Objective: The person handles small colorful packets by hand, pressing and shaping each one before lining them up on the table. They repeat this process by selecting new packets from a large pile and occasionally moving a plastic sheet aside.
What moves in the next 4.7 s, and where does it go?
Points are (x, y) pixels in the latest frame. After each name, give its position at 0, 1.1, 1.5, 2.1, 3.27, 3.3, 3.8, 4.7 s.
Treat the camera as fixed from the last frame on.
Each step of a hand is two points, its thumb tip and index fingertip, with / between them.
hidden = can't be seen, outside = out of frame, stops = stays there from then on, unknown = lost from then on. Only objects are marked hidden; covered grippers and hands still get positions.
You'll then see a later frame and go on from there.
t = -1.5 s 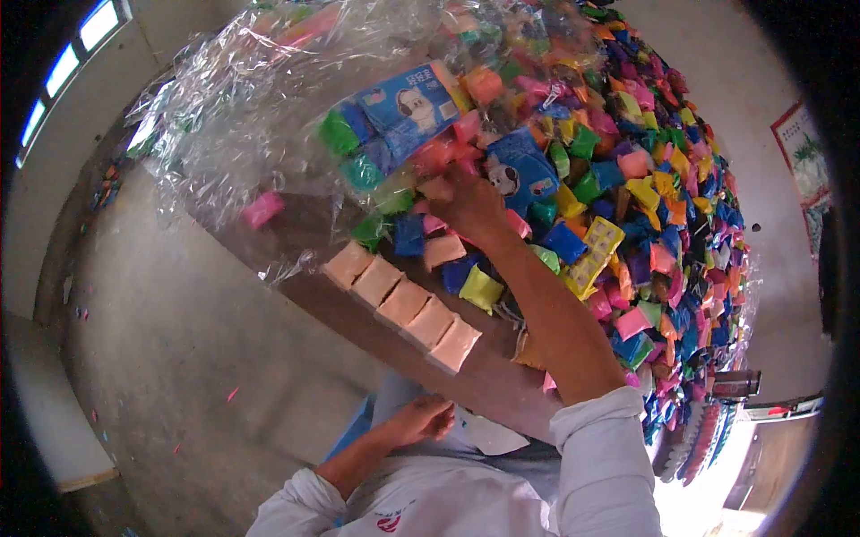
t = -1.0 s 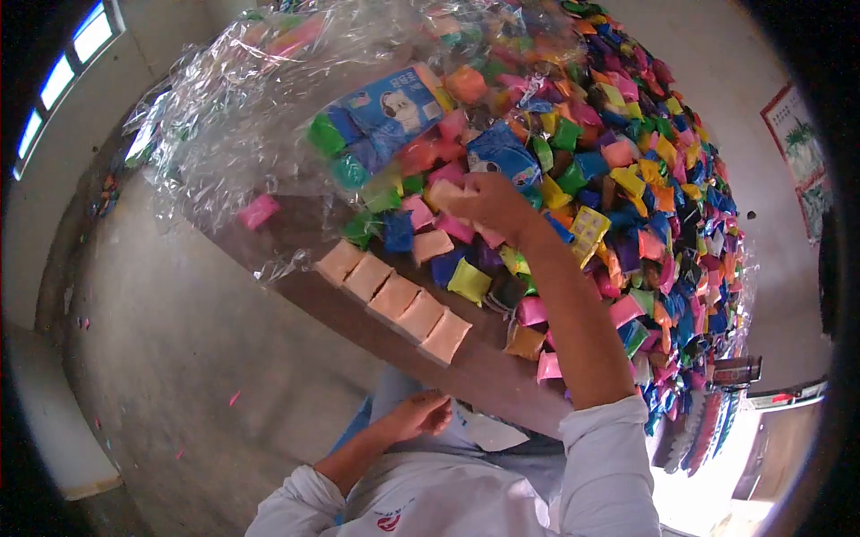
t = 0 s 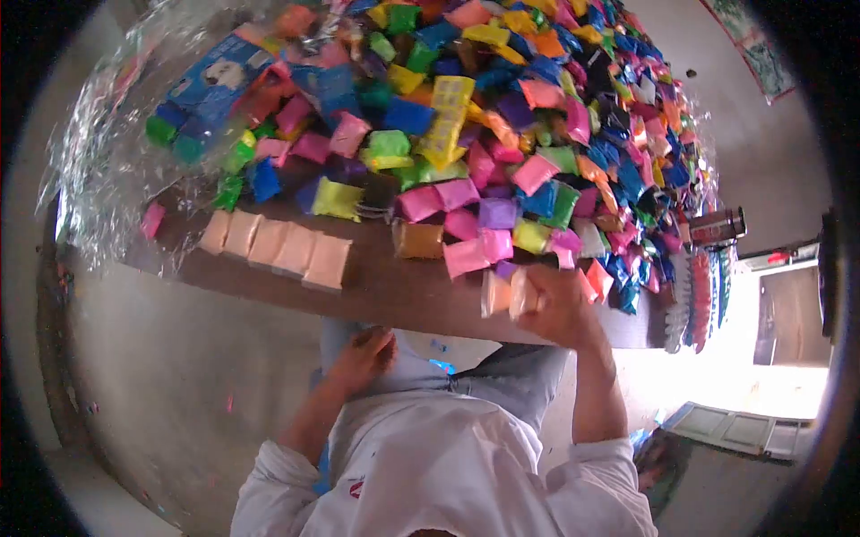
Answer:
peach clay packet: (523, 294) (543, 308) (541, 328) (495, 363) stops
left hand: (382, 328)/(389, 345) (484, 357)/(476, 369) (484, 348)/(478, 372) (490, 351)/(479, 370) (499, 369)/(483, 372) (499, 368)/(484, 372) (494, 366)/(478, 375) (490, 359)/(485, 370)
right hand: (524, 312)/(524, 278) (531, 326)/(564, 283) (546, 339)/(561, 320) (498, 378)/(494, 363) (515, 366)/(511, 362) (516, 366)/(513, 362) (521, 363)/(512, 362) (517, 370)/(503, 364)

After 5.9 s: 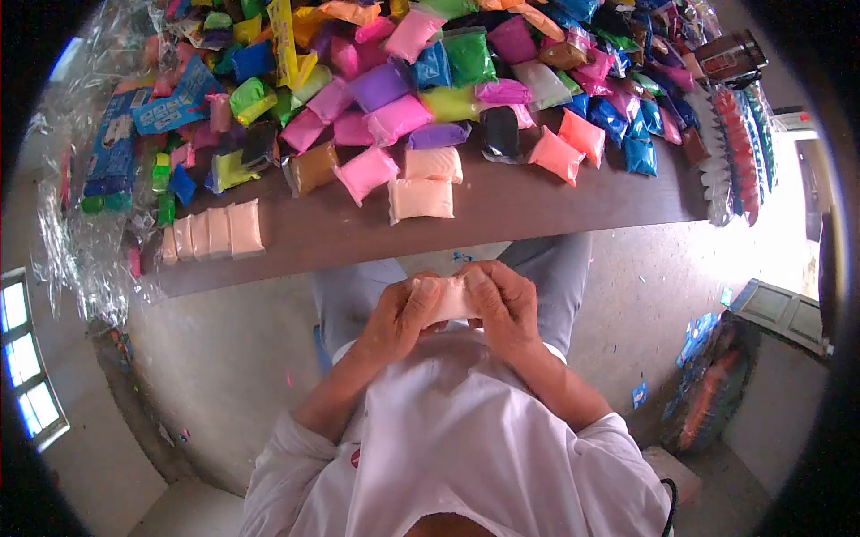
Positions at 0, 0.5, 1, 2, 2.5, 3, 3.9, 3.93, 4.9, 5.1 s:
peach clay packet: (450, 298) (446, 291) (445, 276) (435, 274) (445, 279) (441, 273) (427, 261) (428, 261) (428, 269) (429, 270)
left hand: (430, 280)/(447, 300) (412, 267)/(445, 303) (444, 283)/(458, 291) (422, 276)/(438, 307) (438, 292)/(438, 322) (430, 288)/(435, 316) (414, 275)/(429, 305) (414, 274)/(429, 304) (411, 282)/(422, 307) (417, 283)/(427, 311)
right hand: (474, 279)/(462, 277) (460, 298)/(457, 274) (470, 276)/(456, 280) (454, 282)/(439, 265) (474, 269)/(459, 262) (464, 247)/(451, 243) (472, 235)/(443, 236) (468, 239)/(441, 238) (458, 258)/(445, 242) (436, 267)/(426, 244)

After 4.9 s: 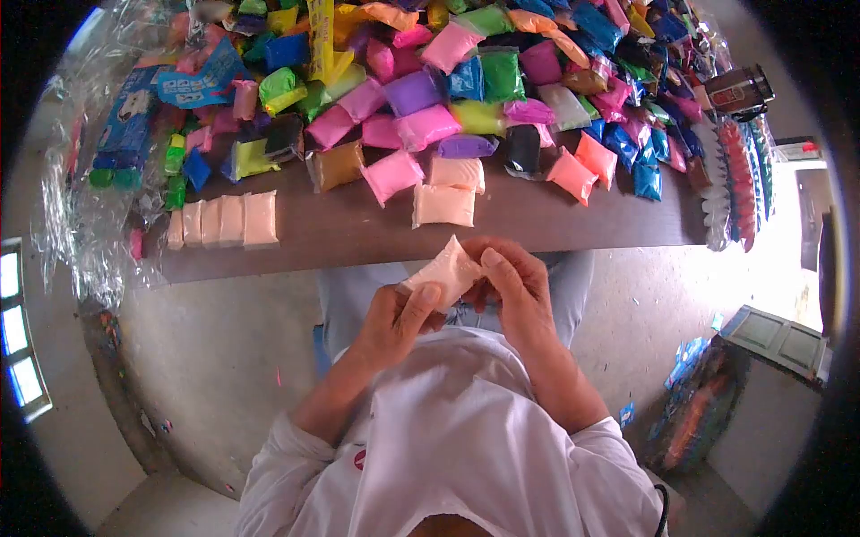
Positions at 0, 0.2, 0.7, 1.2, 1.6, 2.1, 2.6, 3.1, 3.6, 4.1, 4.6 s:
peach clay packet: (446, 274) (447, 275) (430, 250) (293, 218) stops
peach clay packet: (443, 205) (443, 205) (443, 205) (443, 205) (443, 205) (443, 205) (443, 205) (443, 205) (443, 209) (457, 287) (447, 281)
left hand: (432, 285)/(438, 311) (437, 287)/(442, 315) (410, 276)/(423, 302) (382, 275)/(396, 296) (383, 270)/(382, 267) (394, 256)/(394, 255) (408, 268)/(408, 269) (408, 273)/(411, 284) (420, 289)/(419, 295) (430, 295)/(446, 298) (440, 291)/(449, 296)
right hand: (480, 265)/(467, 249) (458, 272)/(448, 249) (428, 261)/(434, 217) (289, 215)/(279, 187) (295, 274)/(270, 239) (293, 273)/(270, 234) (323, 271)/(310, 255) (409, 269)/(405, 253) (452, 233)/(467, 194) (470, 305)/(476, 271) (477, 284)/(465, 272)

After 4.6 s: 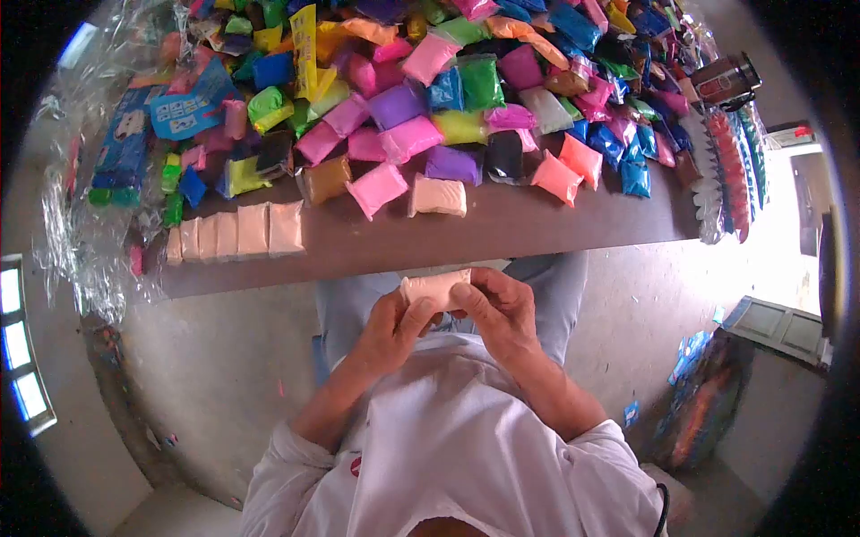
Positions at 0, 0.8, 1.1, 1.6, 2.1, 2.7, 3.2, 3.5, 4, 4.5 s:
left hand: (428, 299)/(438, 303) (427, 298)/(438, 308) (429, 287)/(439, 295) (440, 289)/(447, 302) (410, 279)/(426, 299) (398, 273)/(419, 310) (389, 275)/(420, 305) (403, 288)/(429, 299) (412, 283)/(430, 299) (432, 285)/(433, 299)
right hand: (463, 290)/(451, 278) (454, 298)/(449, 289) (462, 288)/(450, 278) (484, 271)/(476, 270) (456, 293)/(447, 281) (471, 297)/(479, 258) (458, 308)/(464, 281) (454, 310)/(464, 284) (454, 315)/(465, 269) (453, 295)/(478, 253)

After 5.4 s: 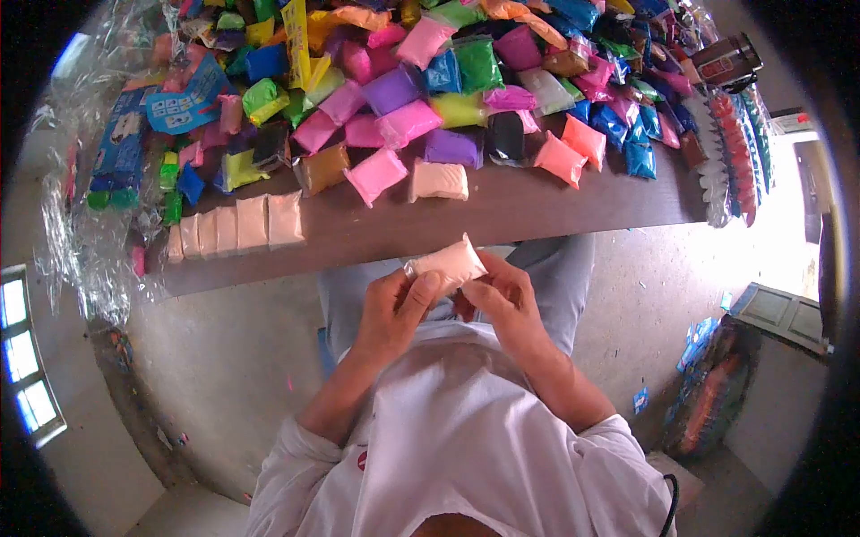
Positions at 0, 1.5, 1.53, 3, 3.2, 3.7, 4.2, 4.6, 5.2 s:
right hand: (468, 282)/(457, 253) (467, 288)/(460, 266) (467, 287)/(460, 266) (468, 269)/(459, 260) (456, 286)/(448, 292) (450, 282)/(439, 287) stops

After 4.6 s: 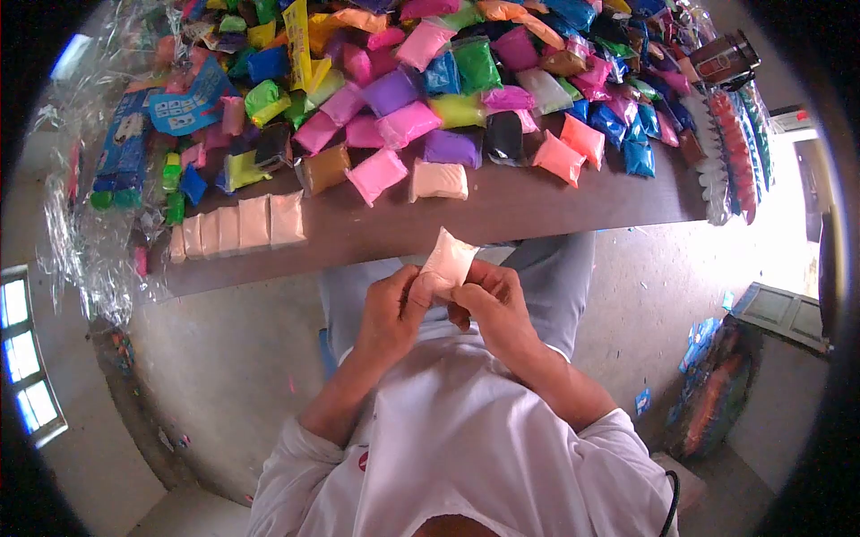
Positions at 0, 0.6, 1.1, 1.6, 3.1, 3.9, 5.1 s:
peach clay packet: (447, 262) (452, 262) (448, 267) (462, 218) (322, 202) (308, 214) hidden
left hand: (430, 277)/(426, 287) (433, 276)/(429, 285) (436, 282)/(430, 295) (437, 294)/(434, 304) (422, 268)/(422, 281) (425, 269)/(419, 285) (440, 234)/(433, 231)
right hand: (452, 281)/(439, 286) (446, 282)/(439, 283) (455, 283)/(474, 243) (473, 230)/(476, 201) (323, 265)/(309, 211) (750, 162)/(753, 154) (715, 86)/(721, 87)

